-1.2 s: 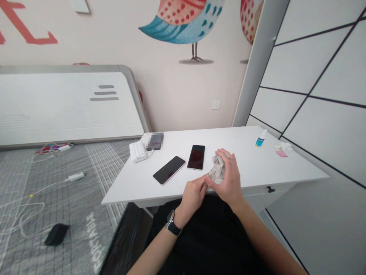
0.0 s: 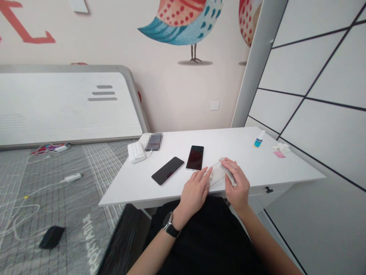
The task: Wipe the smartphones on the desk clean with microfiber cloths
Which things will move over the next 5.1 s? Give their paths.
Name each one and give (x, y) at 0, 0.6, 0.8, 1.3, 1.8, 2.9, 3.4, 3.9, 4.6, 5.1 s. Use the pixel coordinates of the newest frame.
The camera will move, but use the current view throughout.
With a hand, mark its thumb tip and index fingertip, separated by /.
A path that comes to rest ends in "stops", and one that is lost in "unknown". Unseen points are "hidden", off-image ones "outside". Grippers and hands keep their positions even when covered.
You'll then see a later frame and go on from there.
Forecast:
gray microfiber cloth: (229, 174) (212, 176) (226, 173) (214, 177) (212, 174) (212, 177) (214, 181) (213, 181) (228, 174) (247, 169)
clear phone case: (217, 174) (220, 174) (214, 177) (220, 173) (223, 173) (220, 174) (221, 173) (221, 174) (213, 181) (208, 185)
left hand: (208, 185)/(212, 169) (205, 187)/(202, 162) (215, 190)/(203, 162) (210, 189)/(202, 161) (210, 189)/(202, 160) (207, 188)/(203, 161) (208, 188)/(204, 162) (207, 188)/(204, 162) (214, 192)/(207, 166) (191, 187)/(199, 190)
right hand: (228, 174)/(222, 163) (207, 199)/(198, 187) (224, 190)/(218, 177) (209, 197)/(203, 179) (211, 185)/(201, 174) (201, 203)/(204, 178) (208, 201)/(206, 179) (206, 205)/(205, 179) (227, 188)/(231, 165) (213, 187)/(213, 172)

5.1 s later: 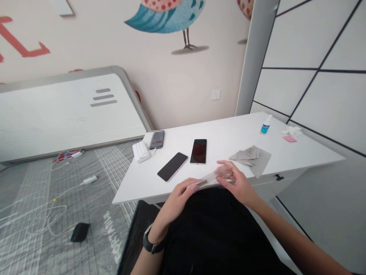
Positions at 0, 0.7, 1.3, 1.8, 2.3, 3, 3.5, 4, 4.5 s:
gray microfiber cloth: (252, 158) (252, 158) (252, 158) (252, 158) (252, 158) (250, 156) (217, 168) (211, 170) (221, 161)
clear phone case: (213, 178) (211, 178) (214, 183) (207, 185) (211, 178) hidden hidden hidden hidden
smartphone with pale pink edges: (173, 167) (174, 168) (213, 181) (208, 183) (211, 176) (217, 172) (207, 173) (225, 165) (208, 173)
left hand: (195, 182)/(204, 184) (177, 173)/(170, 158) (211, 194)/(208, 170) (190, 177)/(192, 191) (199, 180)/(195, 168) (212, 185)/(203, 171) (207, 181)/(202, 172) (210, 182)/(202, 173) (213, 183)/(201, 172)
right hand: (218, 179)/(217, 165) (223, 173)/(219, 162) (219, 175)/(215, 167) (224, 175)/(214, 169) (222, 172)/(219, 168) (246, 156)/(245, 152) (212, 184)/(206, 170) (205, 194)/(204, 167) (211, 182)/(211, 165)

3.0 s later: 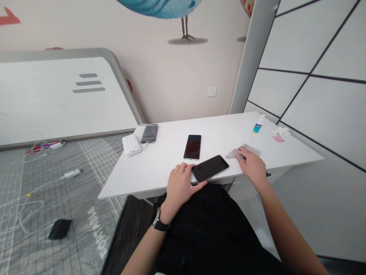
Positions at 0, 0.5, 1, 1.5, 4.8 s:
gray microfiber cloth: (242, 153) (210, 163) (205, 165) (215, 157) (188, 159)
smartphone with pale pink edges: (210, 168) (199, 169) (218, 162) (201, 169) (205, 162)
left hand: (204, 181)/(196, 167) (200, 177)/(195, 167) (203, 178)/(195, 169) (205, 179)/(194, 168) (189, 187)/(185, 170)
right hand: (238, 153)/(237, 149) (204, 179)/(199, 166) (197, 189)/(197, 163) (203, 178)/(204, 161) (191, 187)/(180, 169)

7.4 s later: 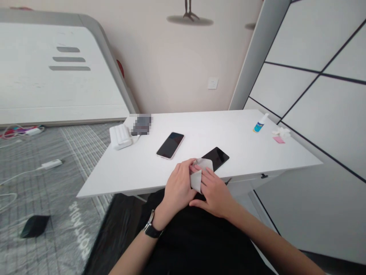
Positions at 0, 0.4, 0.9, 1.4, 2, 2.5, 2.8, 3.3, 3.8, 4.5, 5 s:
gray microfiber cloth: (201, 172) (201, 171) (215, 158) (207, 165) (212, 157) (209, 167) (218, 163) (209, 159) (204, 167) (205, 171) (205, 165)
black square-cornered smartphone: (214, 160) (215, 158) (202, 170) (224, 158) (202, 170) (201, 161) (206, 164) (197, 171) (218, 159) (218, 159) (222, 155)
left hand: (195, 180)/(196, 161) (199, 183)/(193, 155) (204, 183)/(196, 155) (202, 181)/(196, 154) (202, 181)/(196, 153) (199, 181)/(194, 153) (203, 181)/(195, 153) stops
right hand: (191, 196)/(191, 170) (196, 194)/(195, 164) (205, 174)/(209, 153) (197, 182)/(203, 155) (201, 175)/(207, 151) (201, 192)/(207, 160) (207, 178)/(215, 153) (195, 177)/(203, 154) (194, 191)/(195, 162) (197, 202)/(198, 167) (196, 184)/(198, 158)

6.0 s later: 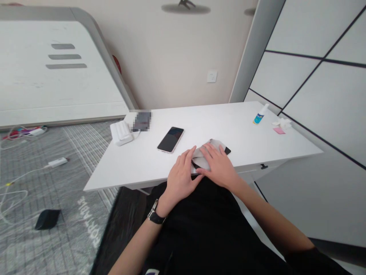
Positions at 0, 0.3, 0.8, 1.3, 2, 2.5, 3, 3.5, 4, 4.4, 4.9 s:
gray microfiber cloth: (208, 154) (215, 148) (210, 154) (209, 160) (210, 160) (212, 156) (220, 150) (212, 154) stops
black square-cornered smartphone: (199, 163) (203, 162) (198, 165) (218, 144) (210, 146) (194, 160) (199, 161) (223, 146) stops
left hand: (201, 173)/(196, 147) (203, 173)/(196, 147) (202, 172)/(196, 147) (200, 172)/(199, 149) (201, 171)/(207, 160) (201, 172)/(207, 162) (201, 172)/(197, 151) (199, 173)/(196, 150) (198, 173)/(195, 148) stops
right hand: (195, 169)/(201, 148) (202, 161)/(208, 143) (199, 172)/(205, 146) (214, 157)/(209, 152) (215, 149)/(213, 153) (210, 129)/(207, 126) (202, 160)/(203, 146) (200, 164)/(193, 155) (196, 171)/(190, 157) (195, 179)/(192, 154) (195, 177)/(195, 152)

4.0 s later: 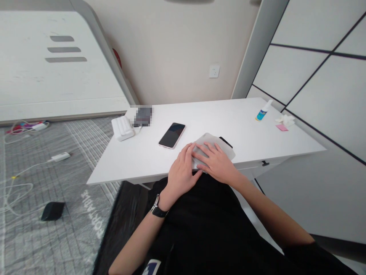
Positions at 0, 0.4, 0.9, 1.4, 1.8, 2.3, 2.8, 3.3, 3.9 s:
gray microfiber cloth: (212, 150) (211, 150) (211, 151) (223, 145) (212, 153) (214, 150) (220, 139) (221, 135) (197, 151)
black square-cornered smartphone: (225, 143) (225, 143) (224, 143) (202, 156) (217, 142) (197, 156) (202, 150) (202, 147) (213, 137)
left hand: (199, 169)/(196, 144) (203, 169)/(195, 143) (202, 167)/(195, 142) (203, 168)/(195, 142) (202, 166)/(193, 154) (193, 160)/(196, 155) (194, 160)/(194, 158) stops
right hand: (197, 167)/(191, 153) (196, 175)/(194, 150) (196, 172)/(196, 148) (202, 163)/(204, 141) (199, 181)/(197, 154) (199, 165)/(200, 144) (200, 152)/(204, 136) (199, 150)/(204, 135) (191, 169)/(191, 142)

